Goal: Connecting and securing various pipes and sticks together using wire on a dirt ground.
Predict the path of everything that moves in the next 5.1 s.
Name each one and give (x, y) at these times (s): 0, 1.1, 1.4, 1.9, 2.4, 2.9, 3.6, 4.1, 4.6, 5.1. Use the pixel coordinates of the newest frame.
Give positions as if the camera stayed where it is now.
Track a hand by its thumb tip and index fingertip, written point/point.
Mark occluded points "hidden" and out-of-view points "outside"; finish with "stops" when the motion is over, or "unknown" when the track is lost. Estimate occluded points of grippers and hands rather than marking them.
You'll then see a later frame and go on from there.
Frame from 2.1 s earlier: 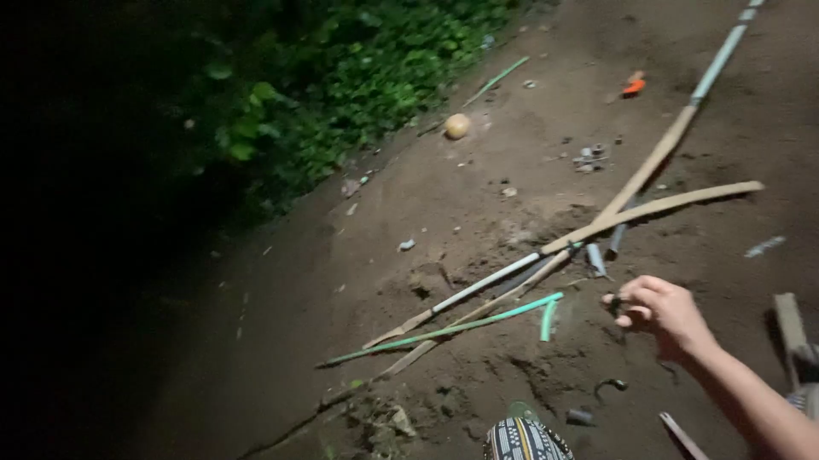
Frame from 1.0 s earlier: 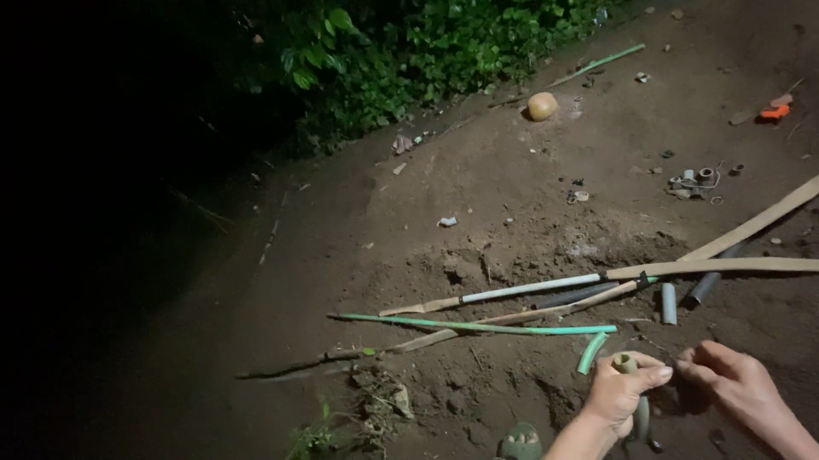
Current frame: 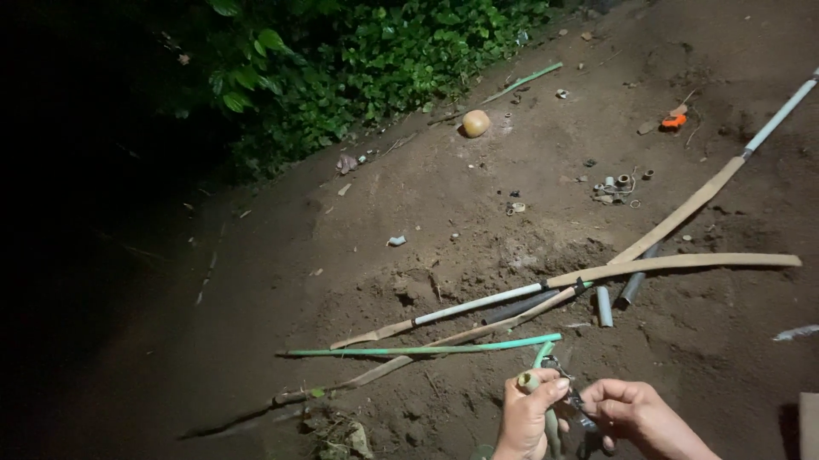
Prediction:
olive-green hose piece: (530, 385) (511, 377) (510, 375) (535, 396) (538, 400) (542, 395) (530, 387) (524, 385) (549, 399) (553, 404)
left hand: (561, 382)/(563, 376) (529, 372)/(527, 384) (535, 373)/(534, 383) (569, 407)/(570, 406) (569, 404)/(567, 411) (567, 406)/(566, 408) (548, 394)/(558, 395) (555, 389)/(543, 388) (580, 416)/(572, 418) (581, 425)/(573, 423)
right hand: (596, 411)/(591, 415) (580, 419)/(586, 420) (582, 417)/(580, 420) (590, 410)/(586, 408) (591, 417)/(590, 418) (596, 405)/(588, 409) (592, 412)/(586, 408) (589, 414)/(588, 412) (594, 409)/(600, 409) (605, 430)/(592, 424)

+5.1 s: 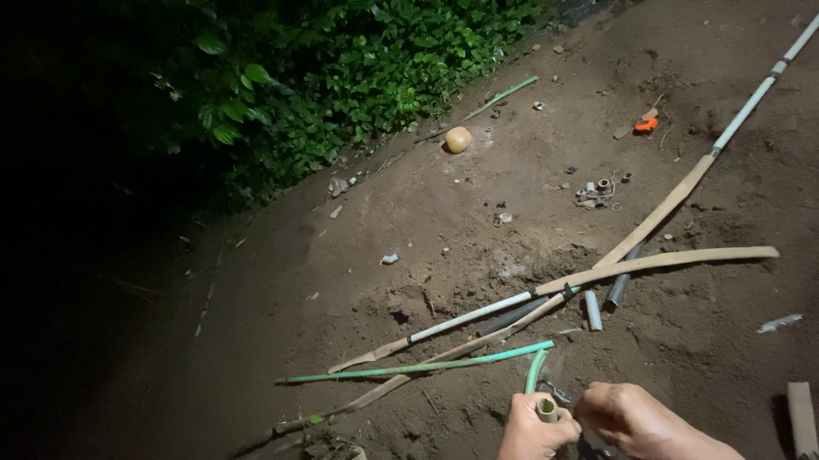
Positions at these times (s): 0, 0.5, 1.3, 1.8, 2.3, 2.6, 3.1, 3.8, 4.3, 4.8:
olive-green hose piece: (546, 410) (553, 427) (546, 413) (564, 427) (531, 397) (534, 406) (544, 410) (549, 415) (530, 397) (532, 403)
left hand: (574, 429)/(566, 428) (571, 419)/(559, 431) (571, 417)/(571, 413) (577, 429)/(572, 431) (557, 405)/(549, 399) (556, 411)/(560, 414) (563, 414)/(568, 419) (569, 415)/(567, 414) (555, 399)/(551, 408) (555, 407)/(558, 411)
right hand: (599, 433)/(585, 428) (586, 408)/(584, 415) (590, 414)/(594, 420) (605, 432)/(598, 436) (587, 404)/(582, 414) (591, 399)/(590, 402) (588, 413)/(586, 416) (598, 422)/(589, 419) (582, 402)/(580, 408) (584, 402)/(582, 404)

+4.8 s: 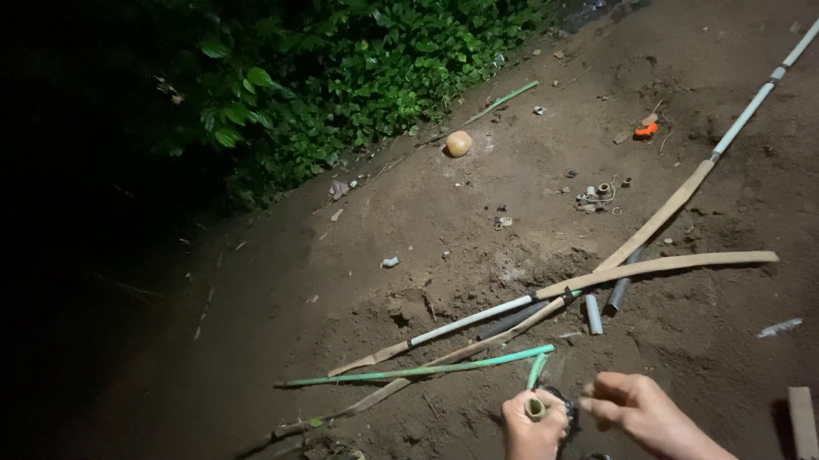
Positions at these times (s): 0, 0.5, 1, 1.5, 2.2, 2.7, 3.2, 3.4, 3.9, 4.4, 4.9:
olive-green hose piece: (535, 409) (553, 420) (518, 405) (547, 424) (540, 411) (536, 410) (541, 412) (543, 413) (553, 418) (549, 413) (538, 408)
black binding strip: (568, 411) (563, 398) (585, 388) (580, 410) (563, 397) (574, 409) (575, 413) (577, 410) (580, 404) (576, 419) (580, 402)
left hand: (558, 413)/(561, 417) (568, 423)/(566, 425) (545, 405)/(554, 406) (570, 423)/(569, 419) (556, 411)/(558, 419) (562, 414)/(566, 409) (564, 415)/(563, 416) (564, 416)/(562, 418) (571, 421)/(567, 422) (570, 427)/(569, 422) (568, 413)/(570, 413)
right hand: (587, 408)/(586, 410) (588, 425)/(583, 418) (605, 389)/(598, 397) (587, 418)/(594, 423) (585, 419)/(582, 424) (590, 424)/(589, 426) (593, 429)/(591, 432) (589, 425)/(587, 424) (592, 421)/(594, 426) (594, 421)/(598, 429) (603, 402)/(596, 406)

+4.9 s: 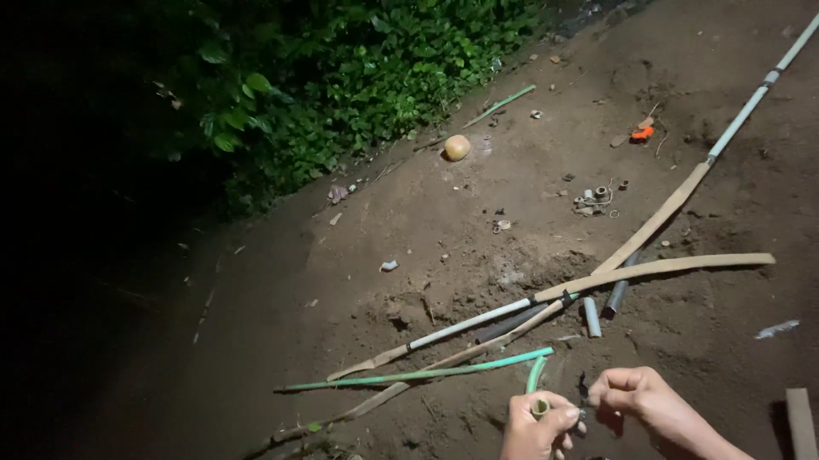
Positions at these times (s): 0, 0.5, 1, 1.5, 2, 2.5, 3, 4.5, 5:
olive-green hose piece: (540, 409) (534, 415) (527, 418) (532, 420) (525, 416) (541, 429) (545, 442) (557, 449) (525, 421)
black binding strip: (582, 402) (576, 406) (568, 398) (573, 391) (570, 398) (570, 410) (575, 437) (574, 427) (561, 431)
left hand: (570, 413)/(572, 414) (561, 422)/(564, 423) (554, 417)/(557, 414) (555, 417)/(558, 418) (549, 412)/(556, 411) (561, 431)/(562, 427) (565, 450)/(566, 443) (569, 442)/(569, 444) (545, 430)/(554, 431)
right hand: (605, 403)/(598, 407) (597, 391)/(589, 404) (593, 408)/(580, 411) (576, 414)/(577, 422) (578, 414)/(580, 421) (579, 429)/(581, 432) (581, 443)/(586, 452) (585, 439)/(595, 443) (593, 434)/(584, 437)

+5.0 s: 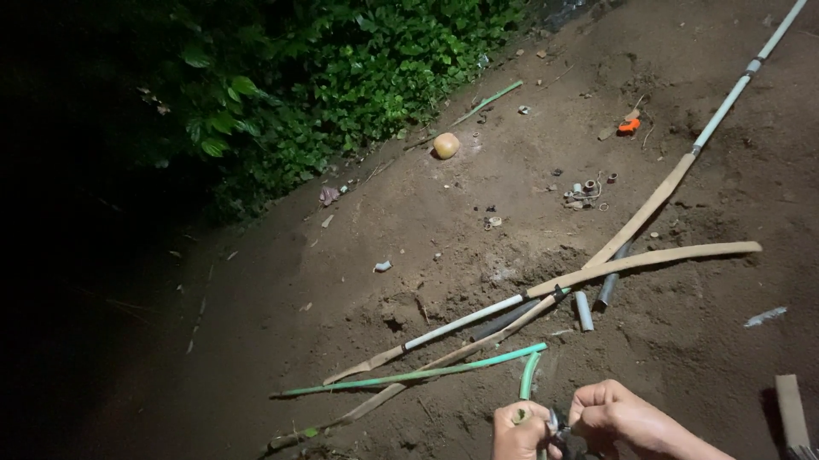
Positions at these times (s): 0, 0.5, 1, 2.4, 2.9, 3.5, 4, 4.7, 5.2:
olive-green hose piece: (522, 418) (531, 422) (512, 419) (530, 417) (528, 420) (544, 434) (521, 421) (532, 439) (534, 438)
black binding strip: (558, 427) (561, 417) (562, 413) (562, 415) (558, 416) (557, 409) (559, 415) (560, 421) (563, 424)
left hand: (543, 427)/(551, 427) (551, 428)/(554, 431) (541, 419)/(547, 417) (550, 417)/(551, 420) (548, 423)/(549, 425) (560, 433)/(556, 435) (545, 421)/(552, 423) (552, 428)/(552, 418) (557, 437)/(556, 431)
right hand: (590, 429)/(581, 432) (579, 429)/(578, 429) (580, 422)/(582, 428) (576, 417)/(576, 425) (575, 417)/(576, 417) (584, 428)/(575, 428) (575, 413)/(574, 423) (575, 427)/(574, 431) (576, 436)/(580, 438)

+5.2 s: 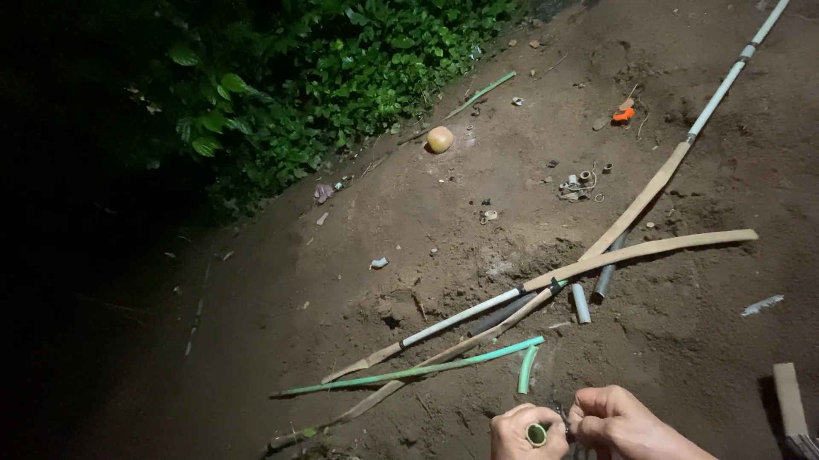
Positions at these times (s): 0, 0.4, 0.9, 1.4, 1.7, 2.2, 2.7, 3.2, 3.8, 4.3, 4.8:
olive-green hose piece: (536, 434) (545, 439) (520, 410) (525, 415) (535, 421) (534, 421) (535, 423) (525, 417) (532, 422) stops
black binding strip: (566, 419) (570, 422) (558, 409) (563, 420) (565, 416) (564, 416) (556, 400) (564, 415) (571, 428) (567, 414) (564, 416)
left hand: (560, 433)/(558, 427) (561, 438)/(560, 436) (543, 408)/(549, 410) (547, 419)/(550, 420) (555, 428)/(556, 428) (556, 428)/(555, 430) (556, 420)/(556, 426) (548, 422)/(554, 422) (556, 431)/(563, 432) (560, 428)/(565, 428) (552, 430)/(561, 427)
right hand: (579, 431)/(583, 433) (584, 441)/(583, 440) (578, 412)/(574, 415) (581, 420)/(582, 416) (579, 431)/(580, 426) (584, 443)/(577, 431) (572, 427)/(573, 415) (581, 413)/(577, 419) (589, 427)/(589, 430) (592, 423)/(596, 421) (582, 426)/(583, 429)

